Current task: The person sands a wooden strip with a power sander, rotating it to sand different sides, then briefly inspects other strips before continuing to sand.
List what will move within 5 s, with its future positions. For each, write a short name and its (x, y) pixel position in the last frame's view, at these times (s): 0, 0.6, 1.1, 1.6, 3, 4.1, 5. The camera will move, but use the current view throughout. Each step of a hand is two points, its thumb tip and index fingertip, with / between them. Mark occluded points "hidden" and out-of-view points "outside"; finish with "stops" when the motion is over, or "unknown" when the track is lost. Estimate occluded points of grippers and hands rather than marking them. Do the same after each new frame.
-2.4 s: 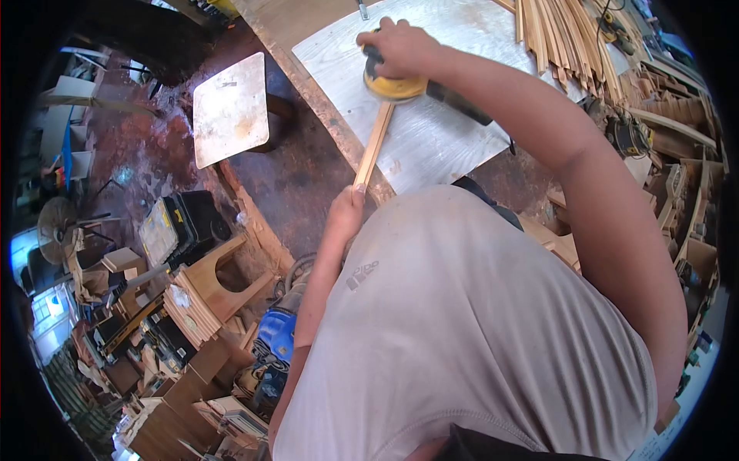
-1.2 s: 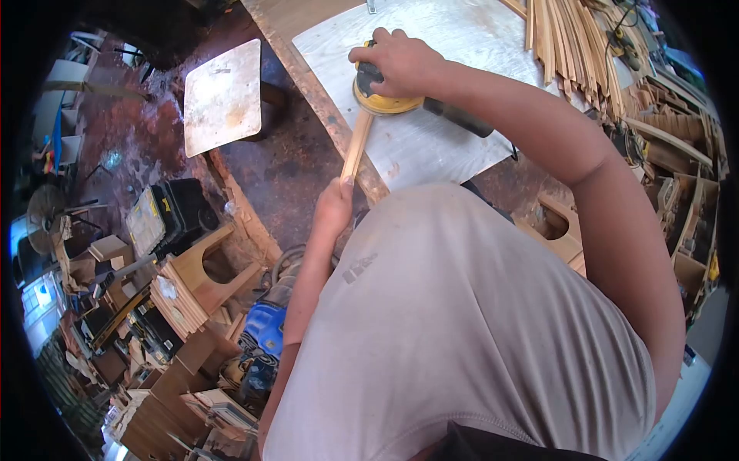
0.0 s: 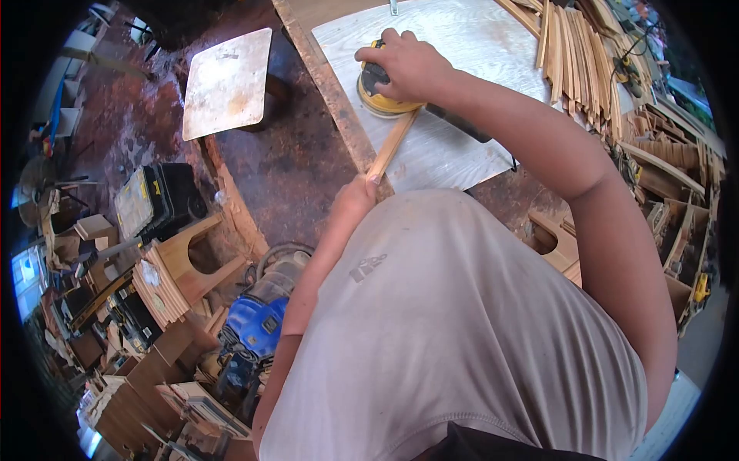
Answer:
yellow and black power sander: (390, 92) (431, 90) (427, 87) (438, 78) (430, 94) (434, 90) (421, 112)
right hand: (381, 79)/(361, 54) (423, 74)/(410, 43) (419, 69)/(407, 40) (429, 58)/(416, 33) (424, 81)/(414, 56) (428, 80)/(411, 54) (415, 101)/(397, 74)

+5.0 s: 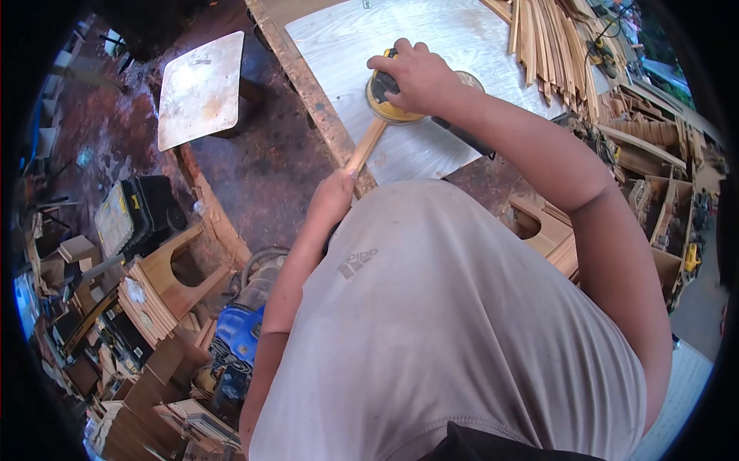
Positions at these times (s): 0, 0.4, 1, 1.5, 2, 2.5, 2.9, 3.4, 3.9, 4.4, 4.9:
yellow and black power sander: (400, 98) (401, 95) (419, 73) (411, 78) (408, 82) (411, 75) (422, 64) (439, 42) (421, 64) (422, 61) (404, 65)
wooden strip: (376, 130) (375, 131) (377, 126) (377, 126) (375, 129) (377, 124) (377, 123) (381, 116) (378, 117) stops
right hand: (392, 88)/(373, 61) (395, 82)/(376, 55) (409, 60)/(395, 33) (404, 67)/(387, 40) (400, 67)/(385, 41) (406, 61)/(390, 36) (415, 48)/(402, 22) (434, 24)/(426, 2) (413, 48)/(402, 21) (413, 48)/(400, 23) (394, 50)/(377, 25)

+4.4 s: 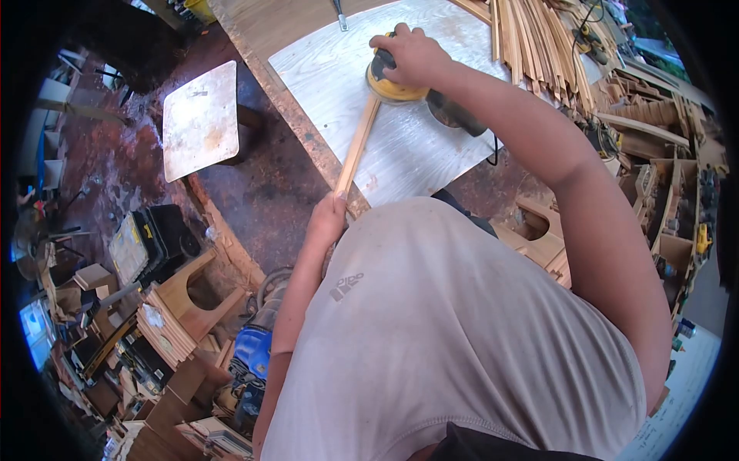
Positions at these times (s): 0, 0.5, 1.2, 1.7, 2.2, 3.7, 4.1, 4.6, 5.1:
yellow and black power sander: (400, 81) (382, 88) (386, 84) (383, 85) (377, 98) (381, 101) (387, 92) (387, 102) (390, 89)
right hand: (390, 69)/(373, 46) (370, 74)/(350, 51) (374, 68)/(358, 45) (371, 72)/(355, 49) (365, 85)/(345, 60) (371, 88)/(354, 65) (375, 85)/(359, 61) (377, 92)/(359, 68) (380, 81)/(361, 56)

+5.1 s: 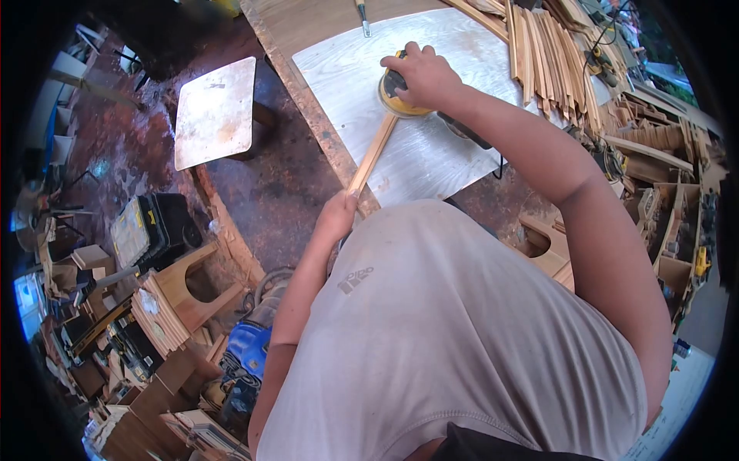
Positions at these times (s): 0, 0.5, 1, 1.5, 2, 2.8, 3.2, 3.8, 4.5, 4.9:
yellow and black power sander: (410, 95) (424, 82) (392, 122) (385, 132) (449, 66) (379, 142) (453, 65) (423, 91) (415, 90) (406, 102)
wooden strip: (378, 145) (379, 141) (375, 149) (371, 158) (383, 138) (366, 171) (384, 138) (377, 144) stops
right hand: (401, 86)/(385, 61) (412, 67)/(400, 43) (382, 113)/(365, 87) (377, 125)/(358, 99) (436, 42)/(433, 19) (370, 136)/(353, 111) (439, 42)/(434, 20) (413, 77)/(397, 53) (403, 75)/(390, 50) (397, 88)/(381, 62)

